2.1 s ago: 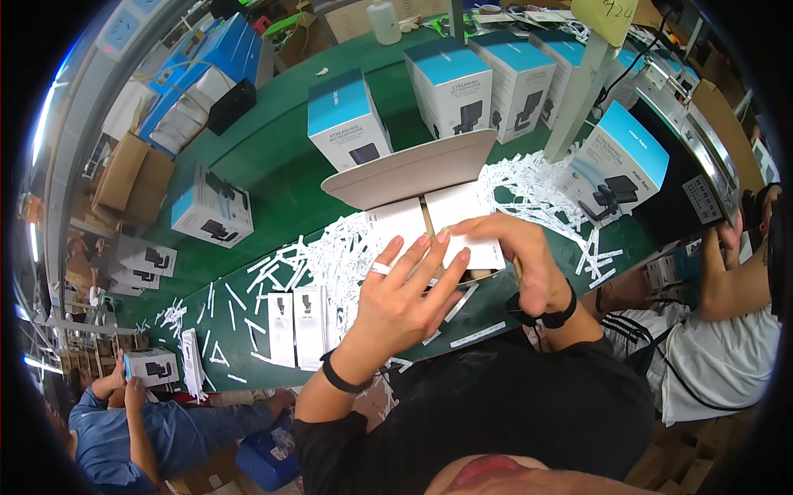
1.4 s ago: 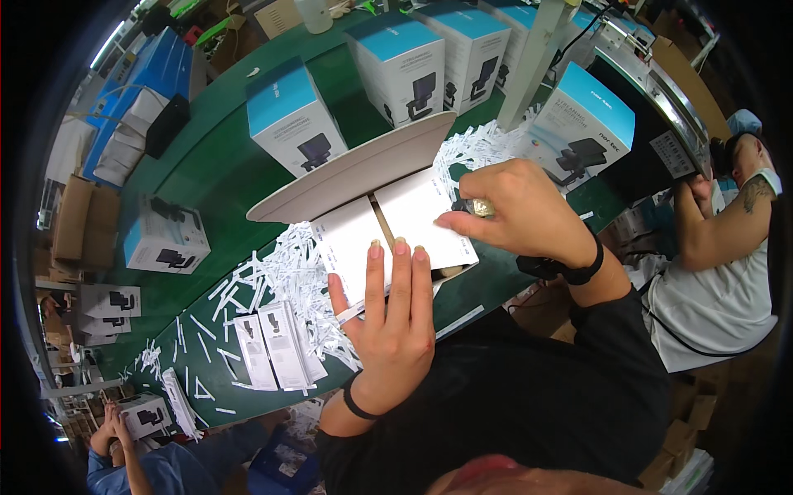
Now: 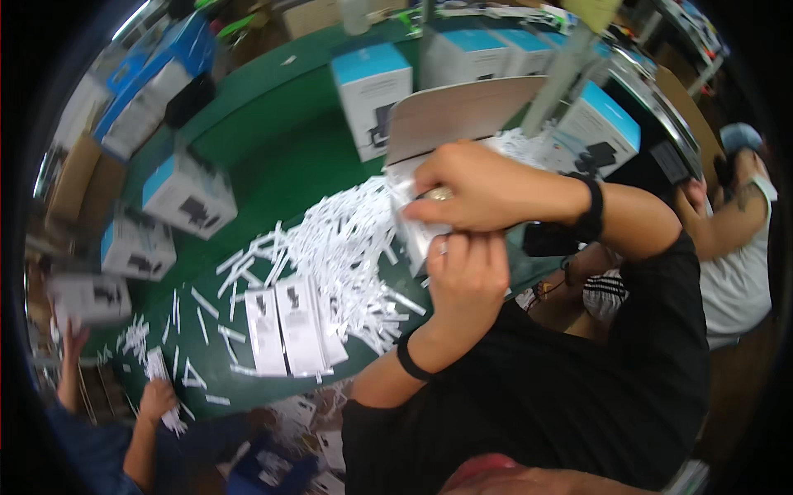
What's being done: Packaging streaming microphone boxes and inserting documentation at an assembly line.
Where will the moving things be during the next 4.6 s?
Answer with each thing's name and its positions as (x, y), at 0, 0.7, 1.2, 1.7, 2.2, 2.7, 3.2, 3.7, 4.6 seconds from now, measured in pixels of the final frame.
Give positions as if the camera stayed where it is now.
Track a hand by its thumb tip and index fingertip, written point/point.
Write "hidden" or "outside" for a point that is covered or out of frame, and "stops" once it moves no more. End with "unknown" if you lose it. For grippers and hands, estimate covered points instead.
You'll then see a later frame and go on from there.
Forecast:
white and blue microphone box: (456, 186) (456, 190) (455, 164) (452, 185) (449, 200) (452, 182) (455, 217) (441, 173) (453, 184)
small metal scraper blade: (436, 194) (543, 42) hidden hidden hidden hidden hidden hidden hidden
left hand: (487, 251)/(485, 223) (469, 248)/(478, 208) (474, 247)/(480, 207) (459, 244)/(466, 211) (451, 242)/(460, 210) (466, 249)/(466, 222) (469, 257)/(474, 222) (470, 264)/(473, 239) (463, 254)/(476, 220)
right hand: (409, 220)/(438, 212) (516, 57)/(511, 21) (449, 204)/(417, 202) (396, 218)/(396, 205) (396, 234)/(355, 242) (404, 207)/(398, 198) (318, 120)/(313, 95) (465, 209)/(428, 191) (435, 96)/(397, 32)

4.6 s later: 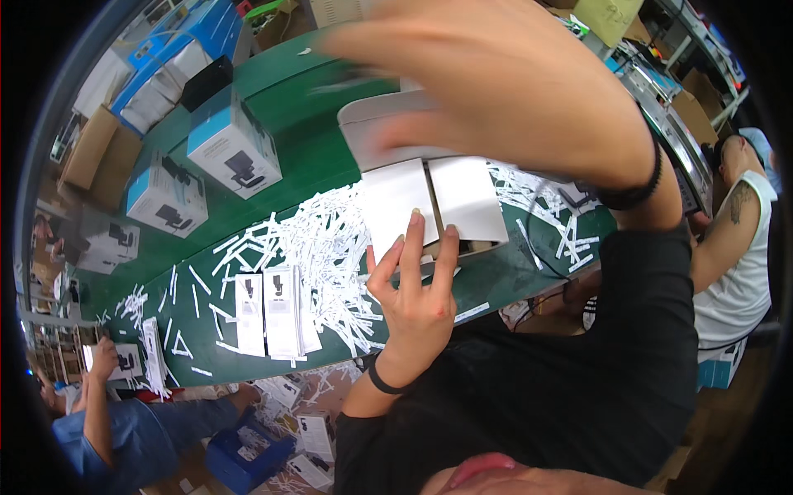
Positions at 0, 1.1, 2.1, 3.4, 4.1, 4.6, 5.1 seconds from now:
white and blue microphone box: (431, 198) (431, 210) (423, 220) (389, 208) (387, 210) (395, 167) (418, 59)
small metal scraper blade: hidden (500, 254) (476, 238) hidden hidden hidden hidden
left hand: (434, 269)/(448, 238) (463, 285)/(422, 224) (425, 267)/(393, 215) (375, 257)/(374, 229) (405, 258)/(391, 259) (334, 285)/(317, 292) (340, 420)/(334, 420)
right hand: (386, 120)/(338, 58) (513, 286)/(483, 221) (476, 255)/(468, 235) (443, 234)/(437, 209) (435, 251)/(437, 233) (438, 194)/(456, 80) (426, 55)/(462, 21)

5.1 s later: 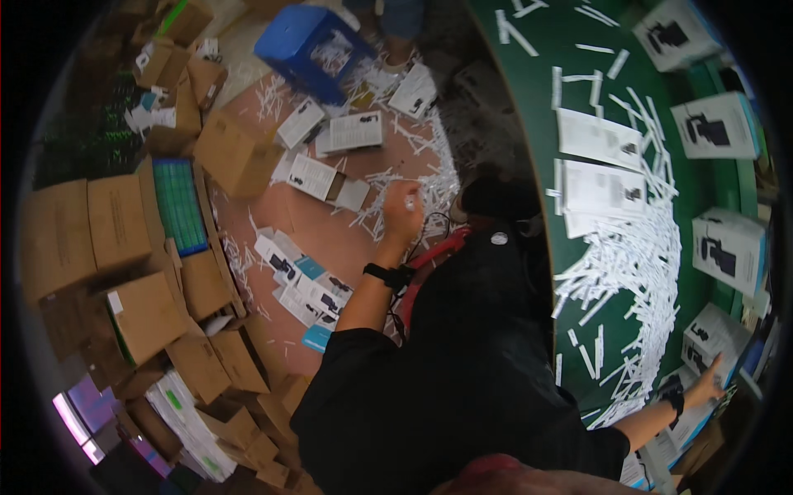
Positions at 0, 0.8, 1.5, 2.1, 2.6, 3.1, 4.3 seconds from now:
white and blue microphone box: (716, 340) (721, 310) stops
left hand: (414, 198)/(415, 192) (320, 197)/(328, 198) (488, 252)/(490, 248) (516, 258)/(512, 256) (522, 292)/(524, 297) (507, 296)/(513, 297) (524, 266)/(528, 260)
right hand: (717, 354)/(722, 388) (600, 238)/(609, 219) (574, 227)/(579, 216) (571, 244)/(580, 236) (583, 256)/(593, 246) (578, 251)/(597, 240) (584, 250)/(588, 239)

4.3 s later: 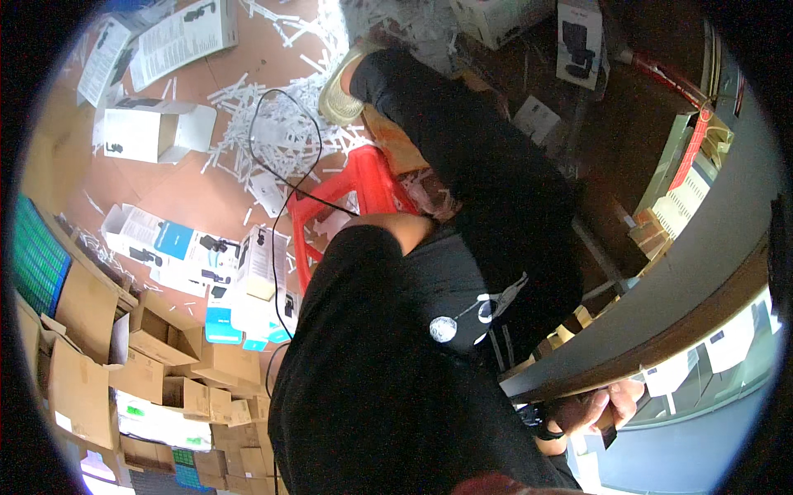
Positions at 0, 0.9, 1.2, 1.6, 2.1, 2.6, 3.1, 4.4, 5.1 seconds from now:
white and blue microphone box: (141, 132) (141, 132) (141, 132) (132, 140) (103, 188) outside outside (607, 407) (619, 433)
white instruction leaflet: hidden hidden hidden hidden (654, 359) (654, 359) (654, 359) (670, 371) outside
left hand: (460, 196)/(464, 185) (159, 158)/(173, 152) (204, 103)/(196, 97) (190, 132)/(187, 138) (73, 262)/(72, 226) outside (596, 491)/(603, 486) (682, 358)/(689, 367) (627, 482)/outside
right hand: (601, 394)/(613, 384) (610, 370)/(615, 367) (611, 383)/(615, 380) (586, 385)/(593, 382) (631, 393)/(651, 395) outside (552, 457)/(615, 424) (549, 405)/(594, 387) (561, 449)/(597, 433)

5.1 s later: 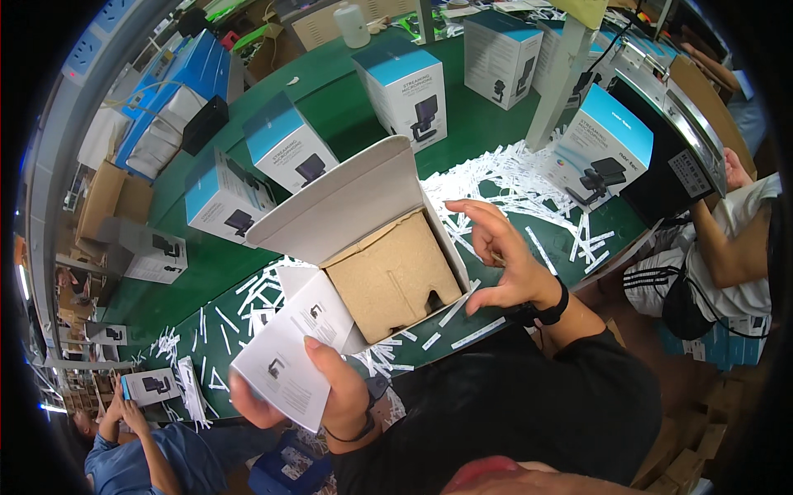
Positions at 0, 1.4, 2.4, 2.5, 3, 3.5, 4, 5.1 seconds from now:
white and blue microphone box: (378, 260) (399, 260) (399, 269) (399, 269) (387, 214) (390, 296) (394, 287) (405, 271)
small metal scraper blade: hidden (477, 219) (376, 272) (376, 273) hidden hidden hidden hidden
left hand: (309, 351)/(222, 362) (441, 314)/(421, 280) (449, 308)/(443, 297) (449, 309)/(444, 298) (434, 316)/(437, 292) (367, 348)/(306, 320) (382, 342)/(337, 303) (384, 324)/(358, 308)
right hand: (462, 315)/(454, 208) (452, 223)/(464, 214) (363, 280)/(370, 259) (365, 283)/(372, 262) (311, 352)/(290, 317) (451, 380)/(422, 314) (405, 323)/(412, 294) (460, 325)/(435, 279)

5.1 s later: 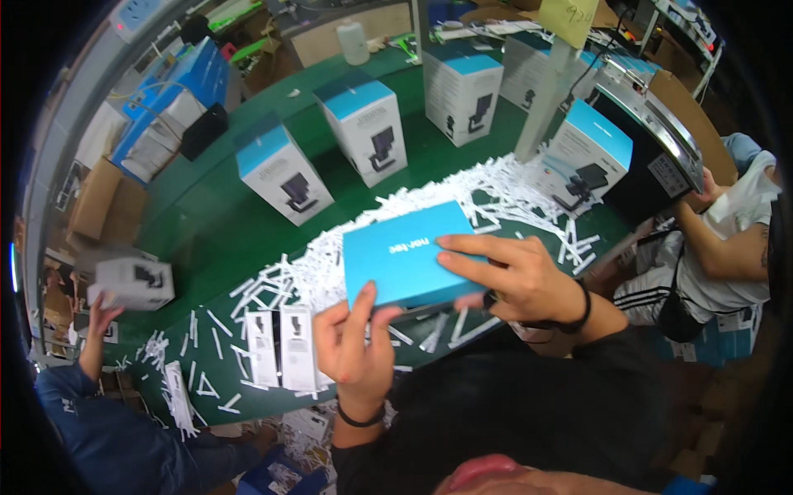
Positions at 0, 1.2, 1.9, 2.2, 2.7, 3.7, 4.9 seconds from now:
white and blue microphone box: (411, 260) (418, 279) (430, 239) (363, 285) (265, 177) (281, 172) (281, 172)
white and blue microphone box: (346, 460) (346, 460) (346, 460) (346, 460) (346, 460) (365, 456) (415, 236)
left hand: (391, 308)/(369, 287) (428, 336)/(396, 313) (439, 287)/(427, 292) (385, 332)/(370, 347) (364, 456)/(356, 464) (374, 469)/(375, 475) (320, 351)/(299, 339)
right hand: (466, 307)/(445, 257) (459, 317)/(454, 296) (468, 272)/(485, 158) (441, 254)/(408, 147) (269, 126)/(272, 102) (332, 209)/(299, 196) (476, 284)/(458, 201)

